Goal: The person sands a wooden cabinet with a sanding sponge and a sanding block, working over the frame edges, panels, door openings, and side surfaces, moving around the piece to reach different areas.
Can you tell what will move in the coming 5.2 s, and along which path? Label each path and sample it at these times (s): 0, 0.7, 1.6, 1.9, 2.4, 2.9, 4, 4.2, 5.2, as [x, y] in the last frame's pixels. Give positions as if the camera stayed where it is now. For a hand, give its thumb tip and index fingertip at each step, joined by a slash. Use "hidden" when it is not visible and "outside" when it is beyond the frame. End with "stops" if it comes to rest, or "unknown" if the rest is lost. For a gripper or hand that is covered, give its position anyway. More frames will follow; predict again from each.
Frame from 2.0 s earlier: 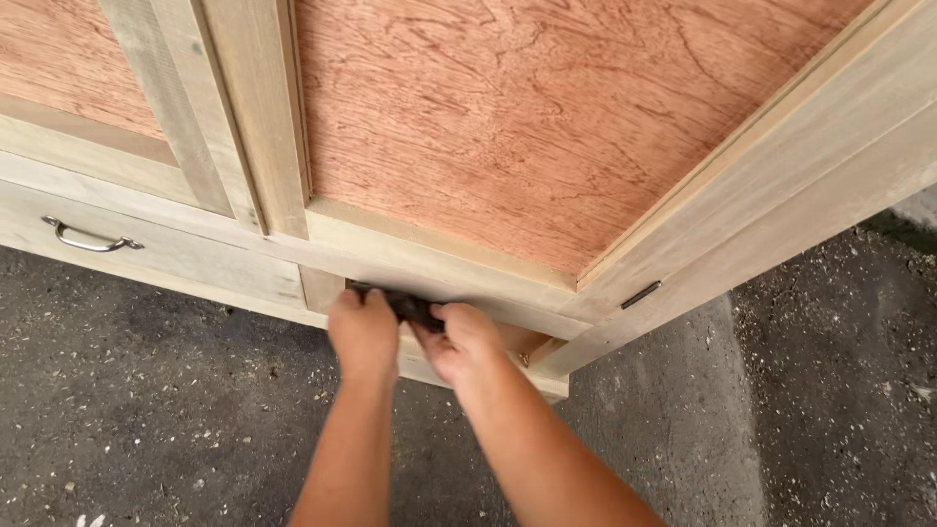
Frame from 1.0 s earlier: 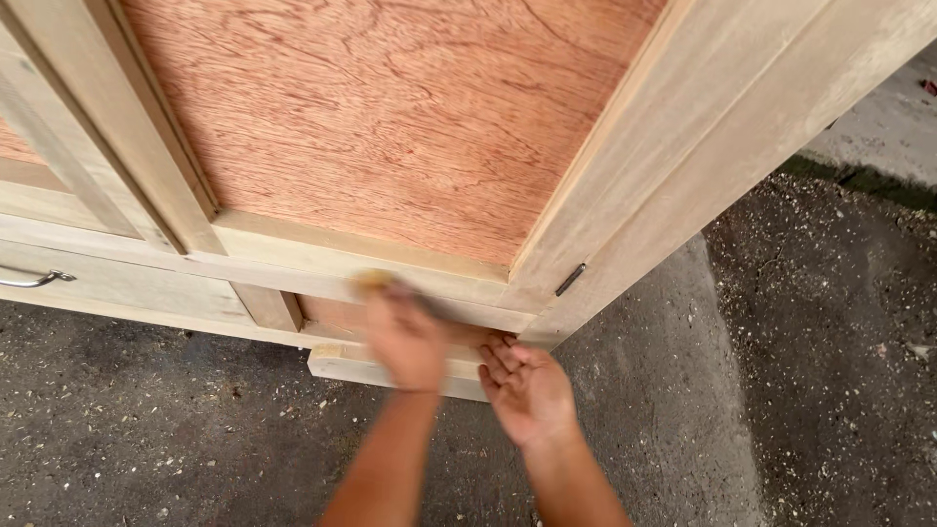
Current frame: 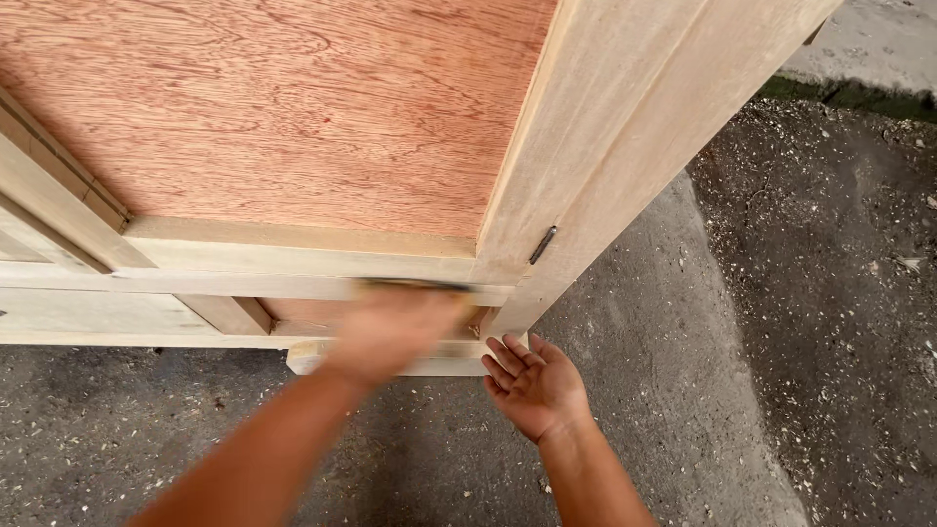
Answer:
folded yellow and black sandpaper: [414, 291] [343, 263] [330, 254] [442, 255] [503, 270] [334, 285] [504, 297] [469, 327] [389, 331]
left hand: [430, 318]/[460, 290] [357, 289]/[407, 267] [388, 282]/[405, 261] [454, 297]/[473, 275] [510, 311]/[531, 279] [345, 314]/[387, 283] [511, 330]/[521, 314] [503, 345]/[514, 325] [400, 361]/[426, 335]
right hand: [533, 340]/[505, 341] [524, 335]/[496, 334] [510, 327]/[481, 323] [499, 328]/[469, 327] [510, 326]/[480, 322] [523, 346]/[494, 344] [576, 363]/[548, 358] [572, 365]/[545, 359] [545, 372]/[519, 370]

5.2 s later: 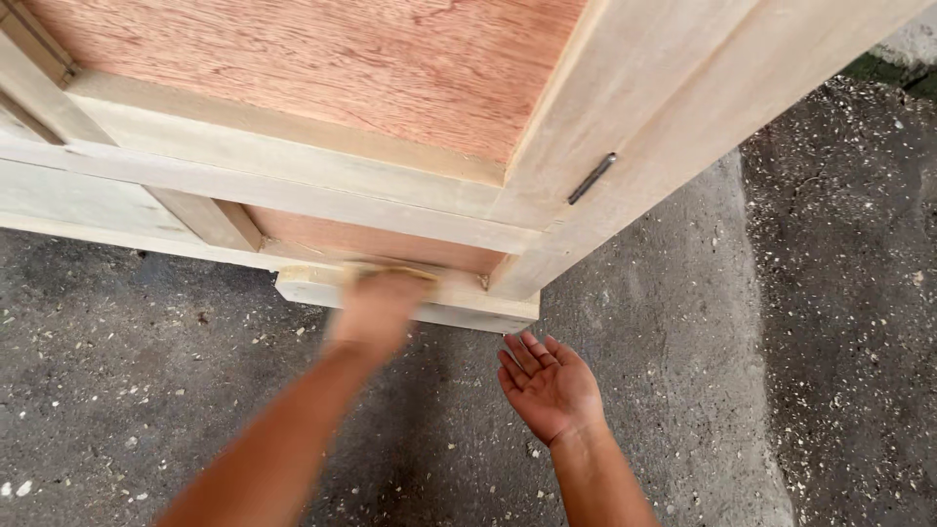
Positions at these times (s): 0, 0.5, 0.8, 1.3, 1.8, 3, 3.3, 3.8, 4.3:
folded yellow and black sandpaper: [389, 275] [451, 293] [376, 285] [498, 300] [353, 273] [319, 252] [365, 256] [468, 270] [333, 250]
left hand: [397, 308]/[428, 284] [476, 325]/[496, 306] [343, 298]/[370, 280] [512, 326]/[524, 315] [354, 302]/[387, 283] [330, 286]/[327, 269] [353, 289]/[356, 263] [459, 289]/[467, 270] [344, 268]/[360, 260]
right hand: [549, 341]/[522, 334] [530, 352]/[507, 349] [517, 348]/[495, 343] [559, 348]/[562, 336] [514, 344]/[513, 332] [516, 339]/[506, 330] [521, 344]/[513, 335] [529, 365]/[516, 355] [511, 364]/[499, 353]

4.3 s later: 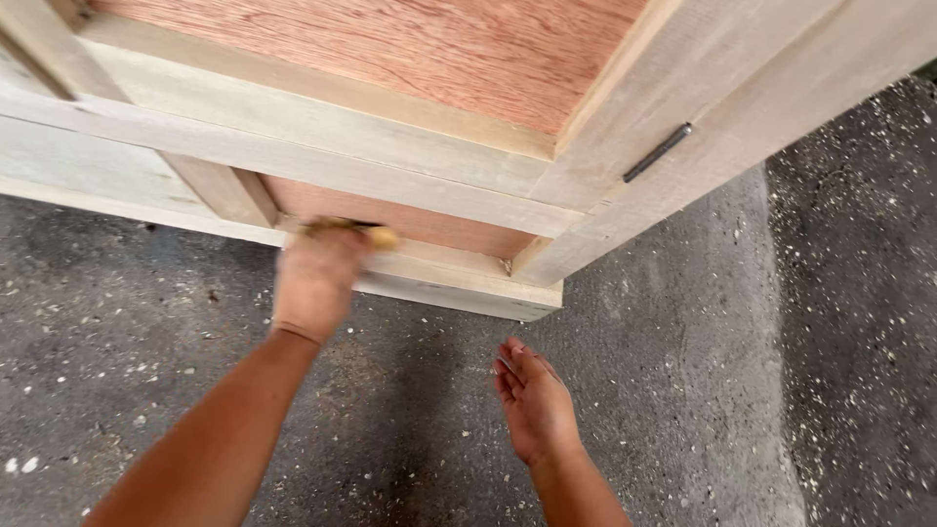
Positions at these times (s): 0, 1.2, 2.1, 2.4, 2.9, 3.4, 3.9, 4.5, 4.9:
folded yellow and black sandpaper: [344, 233] [156, 264] [307, 253] [217, 195] [200, 144] outside outside hidden hidden
left hand: [355, 252]/[371, 245] [172, 264]/[170, 263] [275, 238]/[294, 241] [205, 193]/[222, 184] [241, 135]/[185, 135] outside outside unknown
right hand: [523, 355]/[510, 344] [499, 321]/[484, 314] [531, 326]/[514, 323] [504, 305]/[487, 305] [499, 275]/[489, 275] [464, 227]/[467, 222] [407, 12]/outside unknown

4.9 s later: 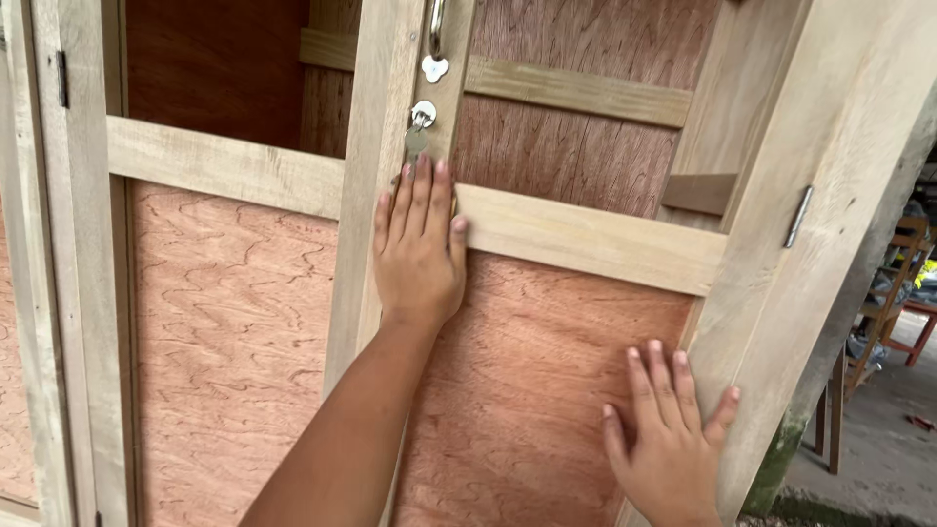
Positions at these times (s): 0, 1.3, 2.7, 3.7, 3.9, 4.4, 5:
folded yellow and black sandpaper: [422, 202] [448, 190] [419, 170] [412, 186] [496, 210] [487, 180] [511, 179]
left hand: [454, 229]/[436, 179] [471, 226]/[456, 177] [458, 187]/[443, 206] [455, 186]/[446, 207] [531, 228]/[513, 244] [523, 191]/[511, 218] [553, 202]/[532, 230]

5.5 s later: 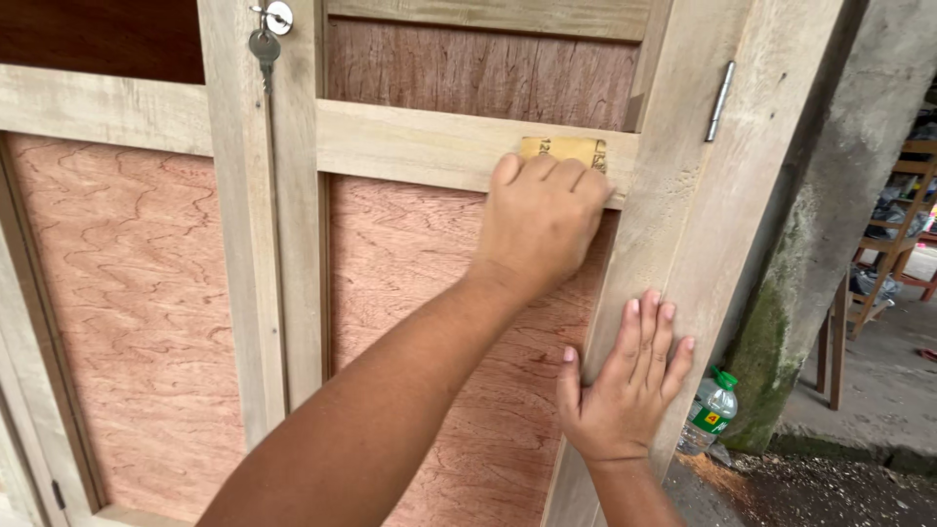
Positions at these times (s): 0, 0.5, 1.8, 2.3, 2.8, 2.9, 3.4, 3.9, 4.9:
folded yellow and black sandpaper: [564, 158] [559, 110] [598, 438] [297, 145] [316, 380] [315, 256] [320, 457] [327, 392] outside
left hand: [582, 186]/[574, 189] [611, 136]/[596, 147] [593, 489]/[624, 450] [333, 184]/[331, 135] [357, 405]/[362, 361] [359, 299]/[360, 246] [371, 470]/[369, 422] [368, 404]/[359, 357] outside/[361, 526]
right hand: [572, 347]/[638, 303] [601, 374]/[670, 323] [689, 437]/[690, 404] [420, 364]/[435, 311] [413, 371]/[435, 318] [413, 371]/[432, 318] [412, 372]/[433, 317] [407, 372]/[425, 320] [431, 456]/[450, 404]

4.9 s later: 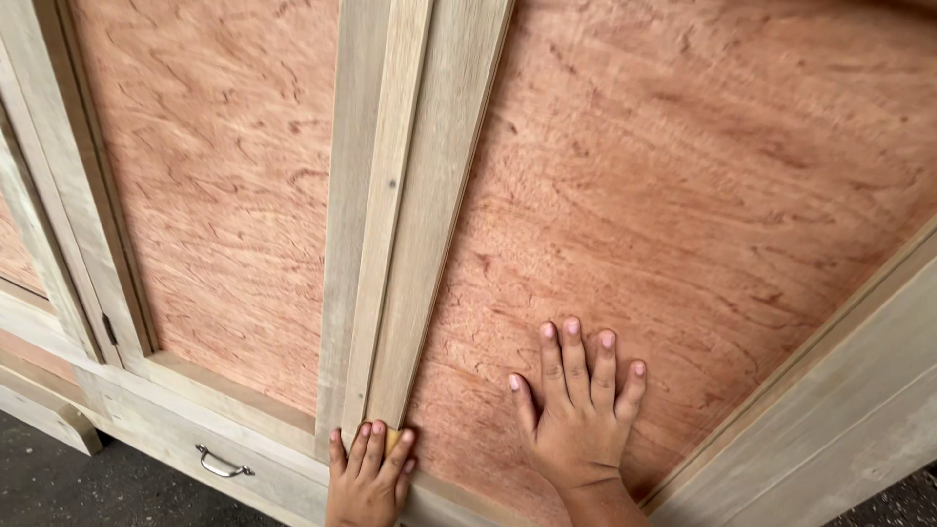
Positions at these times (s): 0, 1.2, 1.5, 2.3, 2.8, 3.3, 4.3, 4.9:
folded yellow and black sandpaper: [381, 444] [405, 457] [404, 471] [559, 487] [645, 482] outside [753, 419] [757, 468]
left hand: [414, 456]/[414, 425] [400, 516]/[430, 472] [416, 504]/[423, 481] [541, 468]/[550, 472] [590, 493]/[588, 500] [612, 465]/[601, 444] [672, 375]/[683, 312] [676, 377]/[701, 323]
right hand: [516, 377]/[553, 326] outside/[478, 512] outside outside/[553, 523] [640, 474]/[617, 486] [749, 523]/[737, 476] [704, 399]/[725, 348] [685, 448]/[699, 400]

